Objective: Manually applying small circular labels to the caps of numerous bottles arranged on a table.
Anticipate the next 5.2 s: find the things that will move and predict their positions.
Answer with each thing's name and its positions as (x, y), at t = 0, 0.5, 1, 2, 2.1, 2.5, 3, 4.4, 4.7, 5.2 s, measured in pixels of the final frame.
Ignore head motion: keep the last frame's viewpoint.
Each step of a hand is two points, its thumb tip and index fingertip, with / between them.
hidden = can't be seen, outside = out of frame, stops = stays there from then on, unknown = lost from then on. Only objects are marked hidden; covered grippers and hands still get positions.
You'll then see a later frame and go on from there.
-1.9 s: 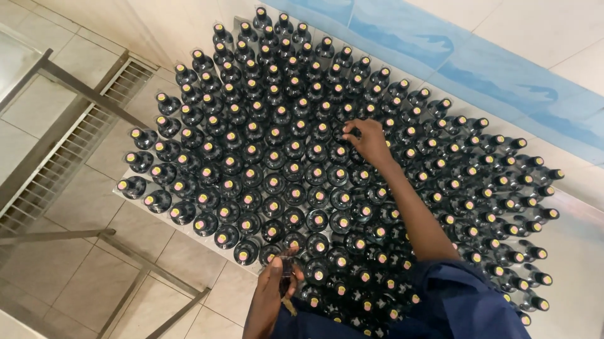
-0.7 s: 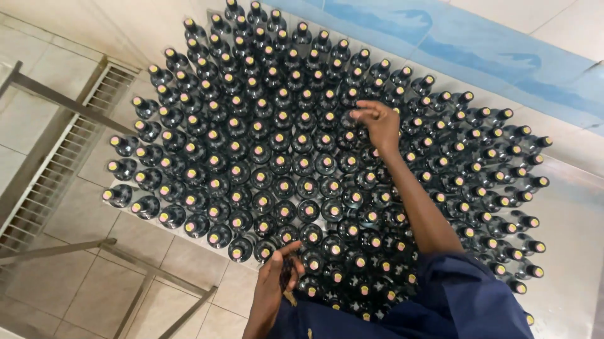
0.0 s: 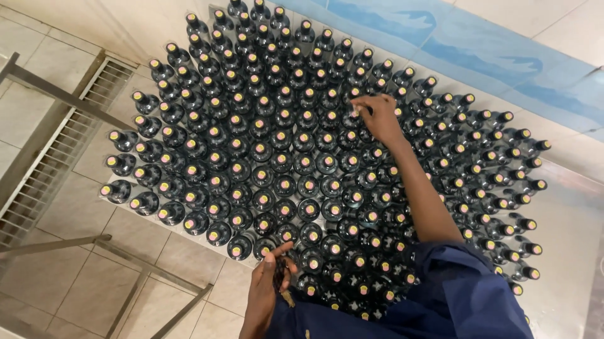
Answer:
stack of clear plastic seal sleeves: (280, 272) (281, 273) (292, 298) (263, 318) (252, 320) (247, 330) (289, 330) (332, 296) (307, 290) (305, 297)
clear plastic seal sleeve: hidden hidden hidden (332, 207) (333, 165) (329, 137) (335, 136) hidden hidden hidden
clear plastic seal sleeve: hidden hidden hidden hidden hidden hidden hidden (342, 247) (361, 129) (359, 136)
left hand: (269, 252)/(292, 243) (271, 254)/(293, 244) (284, 282)/(299, 256) (258, 300)/(281, 276) (245, 301)/(268, 278) (231, 316)/(250, 292) (274, 318)/(284, 293) (327, 277)/(335, 253) (295, 275)/(309, 254) (293, 282)/(307, 263)
right hand: (356, 106)/(350, 102) (354, 121)/(358, 116) (308, 268)/(302, 252) (337, 202)/(333, 196) (341, 164)/(339, 158) (330, 132)/(327, 128) (329, 144)/(328, 123) (351, 242)/(340, 233) (362, 128)/(359, 119) (352, 136)/(356, 133)

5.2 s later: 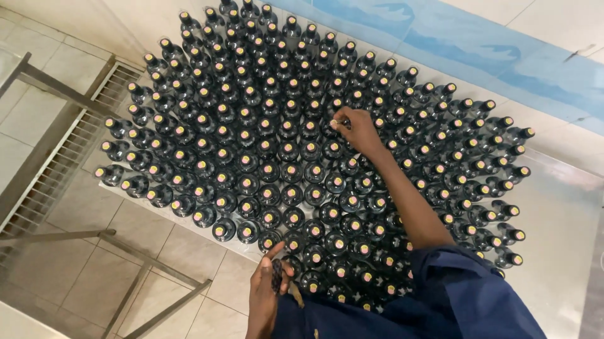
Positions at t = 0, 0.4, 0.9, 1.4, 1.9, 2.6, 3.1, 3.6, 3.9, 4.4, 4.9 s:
stack of clear plastic seal sleeves: (277, 274) (277, 267) (280, 273) (282, 267) (297, 268) (321, 272) (304, 262) (300, 259) (299, 259) (310, 246) (334, 257)
clear plastic seal sleeve: hidden hidden hidden hidden hidden (322, 255) (360, 105) (359, 119) (360, 119) hidden hidden
left hand: (264, 257)/(283, 244) (264, 251)/(281, 238) (268, 255)/(287, 242) (270, 250)/(288, 239) (284, 245)/(307, 239) (316, 248)/(339, 247) (293, 242)/(312, 231) (289, 240)/(310, 231) (288, 240)/(309, 231) (297, 229)/(314, 218) (325, 232)/(346, 230)
right hand: (331, 124)/(334, 120) (333, 130)/(330, 108) (332, 128)/(325, 119) (333, 134)/(324, 119) (317, 221)/(306, 206) (326, 253)/(314, 243) (362, 101)/(357, 93) (355, 120)/(354, 112) (354, 123)/(358, 117) (332, 204)/(326, 188) (335, 239)/(324, 223)

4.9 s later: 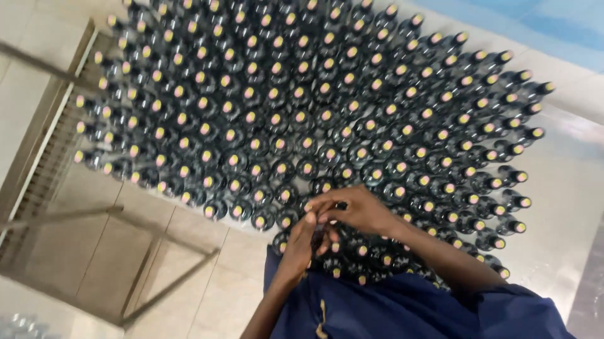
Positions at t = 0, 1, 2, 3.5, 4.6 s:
stack of clear plastic seal sleeves: (319, 235) (275, 241) (316, 240) (287, 234) (286, 235)
clear plastic seal sleeve: (318, 218) (380, 60) hidden hidden hidden
clear plastic seal sleeve: hidden hidden (314, 220) (411, 32) (407, 44)
left hand: (309, 210)/(333, 206) (255, 224)/(281, 209) (310, 216)/(333, 235) (279, 215)/(293, 209) (276, 217)/(294, 207)
right hand: (319, 217)/(308, 201) (372, 59)/(372, 56) (315, 223)/(304, 211) (418, 27)/(421, 19) (411, 54)/(400, 40)

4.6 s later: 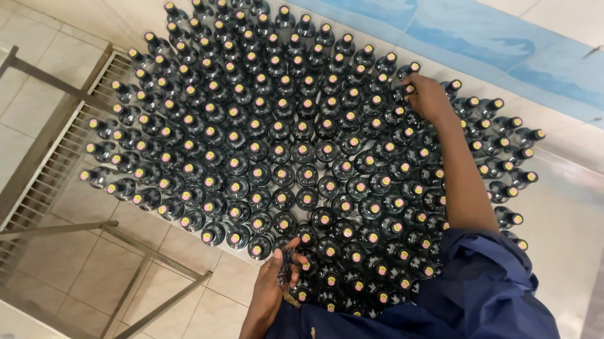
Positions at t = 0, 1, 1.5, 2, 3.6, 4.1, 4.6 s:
stack of clear plastic seal sleeves: (286, 266) (274, 304) outside outside outside outside outside
left hand: (278, 248)/(295, 238) (262, 295)/(286, 276) (266, 338)/(288, 316) outside/(288, 331) outside (345, 325)/(362, 308) (375, 328)/(392, 310)

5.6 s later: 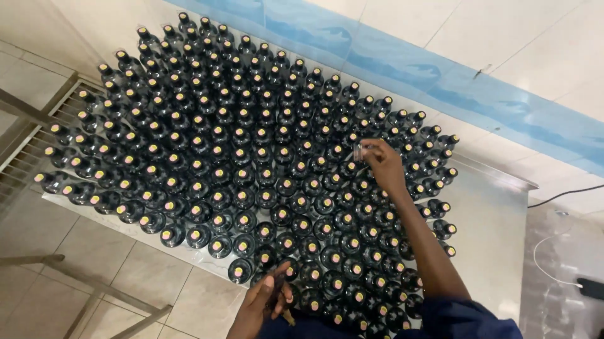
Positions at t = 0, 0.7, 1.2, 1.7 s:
clear plastic seal sleeve: (361, 153) (348, 113) (351, 120) (349, 118)
left hand: (270, 274)/(287, 264) (271, 272)/(283, 262) (274, 277)/(287, 267) (280, 268)/(291, 256)
right hand: (365, 150)/(362, 143) (348, 111)/(346, 105) (346, 124)/(348, 118) (345, 130)/(342, 114)

